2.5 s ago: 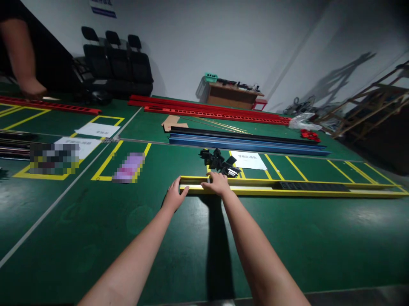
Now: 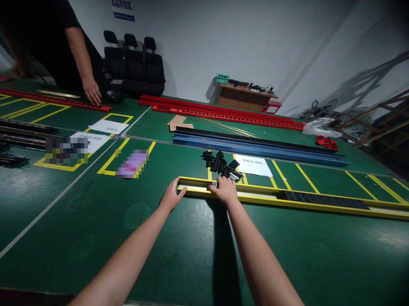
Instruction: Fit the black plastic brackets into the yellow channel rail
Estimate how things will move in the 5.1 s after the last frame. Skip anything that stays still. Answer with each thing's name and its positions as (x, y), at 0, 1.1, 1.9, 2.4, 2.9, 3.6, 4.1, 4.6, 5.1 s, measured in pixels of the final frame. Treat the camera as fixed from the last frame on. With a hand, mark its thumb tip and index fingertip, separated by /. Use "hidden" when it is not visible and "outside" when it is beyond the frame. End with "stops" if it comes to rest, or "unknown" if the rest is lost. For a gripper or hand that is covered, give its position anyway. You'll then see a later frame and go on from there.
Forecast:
black plastic bracket: (215, 184) (218, 185) (221, 187) (223, 186) stops
right hand: (211, 186)/(218, 184) (214, 188)/(220, 182) (217, 187)/(225, 185) (218, 189)/(225, 186) (221, 186)/(227, 184) (222, 186)/(226, 184) (221, 186)/(226, 183) (221, 186)/(226, 184) (225, 186)/(228, 184)

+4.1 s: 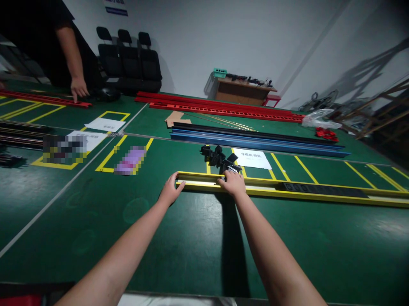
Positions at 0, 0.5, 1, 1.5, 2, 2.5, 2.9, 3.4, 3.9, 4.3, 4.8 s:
black plastic bracket: (223, 178) (223, 179) (225, 179) (228, 180) (229, 180) (232, 180) (232, 181) (233, 181) (235, 181) (237, 181) (238, 181)
right hand: (220, 179)/(224, 176) (219, 179)/(225, 177) (223, 179)/(227, 177) (222, 180)/(229, 175) (226, 178)/(230, 177) (228, 179)/(234, 179) (228, 180)/(234, 179) (227, 182)/(233, 179) (232, 178)/(235, 178) (234, 180)/(239, 179) (235, 180)/(242, 178)

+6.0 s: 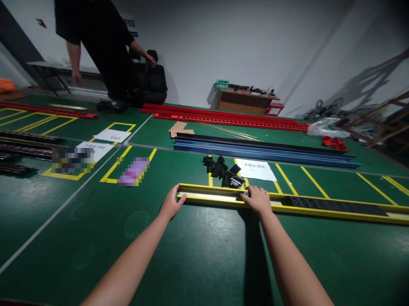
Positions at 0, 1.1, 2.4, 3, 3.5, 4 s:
black plastic bracket: (246, 194) (254, 195) (262, 196) (270, 198) (287, 199) (287, 200)
left hand: (184, 195)/(181, 184) (184, 195)/(180, 185) (184, 195)/(181, 185) (184, 195)/(181, 185) (182, 194)/(180, 185) (190, 182)/(188, 175)
right hand: (243, 194)/(247, 191) (248, 198)/(253, 192) (256, 198)/(264, 189) (264, 198)/(276, 188) (281, 195)/(291, 192) (243, 226)/(244, 222)

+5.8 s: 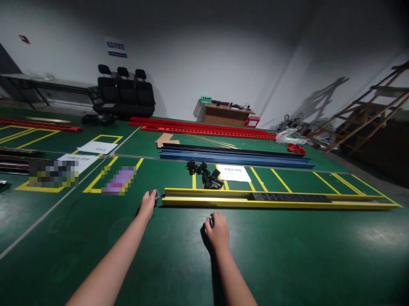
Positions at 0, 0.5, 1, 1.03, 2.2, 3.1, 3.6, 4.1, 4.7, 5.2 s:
black plastic bracket: (156, 195) (159, 195) (162, 194) (162, 195) (162, 193) (165, 192) (167, 193) (169, 192) (170, 192) (173, 192)
right hand: (209, 219)/(209, 218) (177, 190)/(180, 190) (177, 188)/(181, 192) (177, 188)/(181, 192) (176, 188)/(182, 192) (177, 188)/(182, 192) (177, 188)/(182, 191) (161, 195)/(175, 190) (165, 192)/(176, 189) (167, 195)/(177, 190)

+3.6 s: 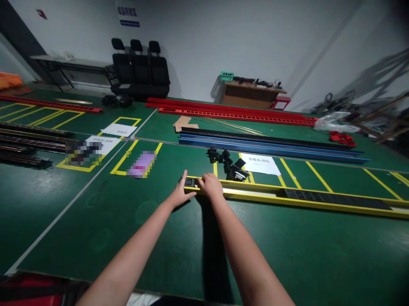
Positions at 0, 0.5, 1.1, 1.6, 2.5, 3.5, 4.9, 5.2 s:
black plastic bracket: (190, 182) (191, 181) (192, 181) (195, 181) (197, 181) (202, 182) (206, 182) (210, 182)
right hand: (199, 178)/(204, 181) (184, 183)/(197, 179) (188, 181)/(198, 178) (189, 184)/(199, 179) (195, 182)/(200, 179) (200, 183)/(206, 178) (205, 182)/(209, 181) (205, 184)/(215, 181)

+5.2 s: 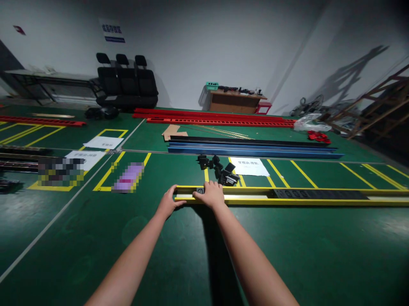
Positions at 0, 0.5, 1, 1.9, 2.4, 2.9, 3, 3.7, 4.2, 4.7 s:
black plastic bracket: (201, 190) (203, 191) (202, 191) (204, 190) (205, 191) (205, 191) (209, 191) (213, 192) (213, 191) (217, 191)
right hand: (196, 192)/(206, 188) (197, 195)/(205, 190) (197, 191)/(207, 190) (202, 189)/(206, 190) (204, 189)/(206, 189) (203, 191)/(207, 190) (202, 192)/(209, 190) (207, 194)/(214, 189) (212, 190)/(215, 190) (215, 191)/(218, 190)

